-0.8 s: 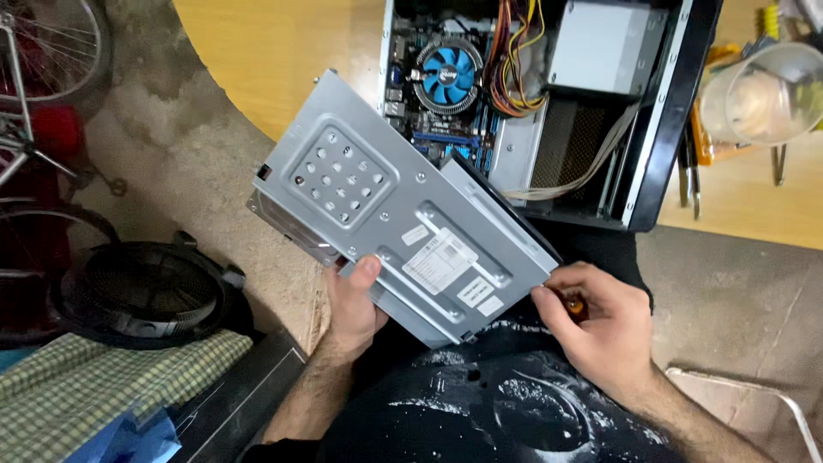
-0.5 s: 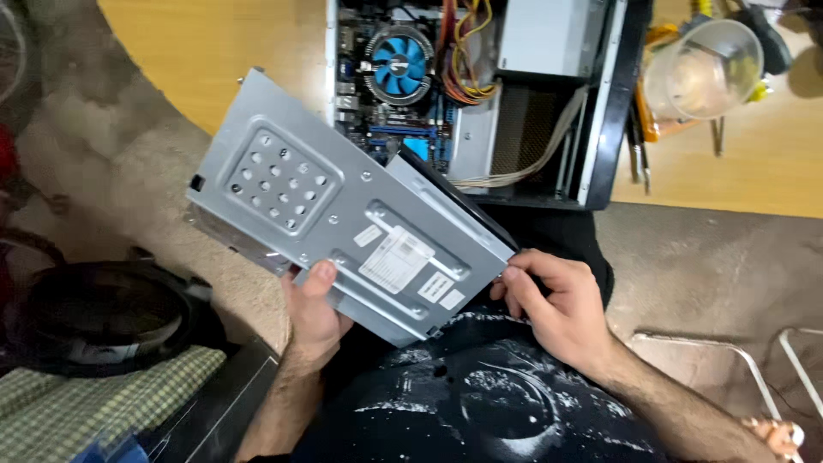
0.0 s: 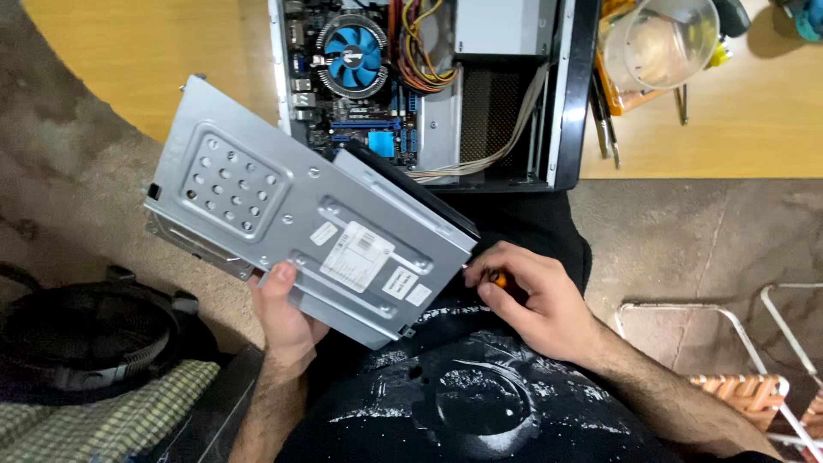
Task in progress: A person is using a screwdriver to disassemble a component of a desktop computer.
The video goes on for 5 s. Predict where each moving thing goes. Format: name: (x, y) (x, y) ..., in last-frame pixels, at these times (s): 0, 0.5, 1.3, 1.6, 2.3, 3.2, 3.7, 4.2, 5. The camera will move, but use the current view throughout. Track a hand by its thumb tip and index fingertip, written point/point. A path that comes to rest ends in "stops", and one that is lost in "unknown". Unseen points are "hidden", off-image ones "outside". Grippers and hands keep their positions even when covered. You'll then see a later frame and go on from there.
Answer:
gray metal drive cage: (306, 216) (307, 211) (297, 216) (304, 216) (308, 209) (387, 187) (432, 149) (446, 101) (486, 74)
orange-handled screwdriver: (498, 278) (512, 283) (495, 277) (509, 286) (522, 290) (512, 197) (543, 170) (622, 144) (625, 122)
left hand: (290, 274)/(292, 242) (294, 254)/(304, 217) (292, 270)/(284, 230) (298, 276)/(287, 240) (297, 262)/(284, 226) (335, 215)/(311, 139) (401, 181)/(376, 134) (420, 134)/(393, 89) (463, 110)/(430, 56)
right hand: (479, 281)/(464, 275) (488, 285)/(483, 265) (492, 279)/(481, 279) (489, 292)/(503, 285) (496, 296)/(501, 300) (457, 210)/(465, 175) (506, 161)/(519, 187) (601, 147)/(608, 144) (512, 166)/(528, 116)

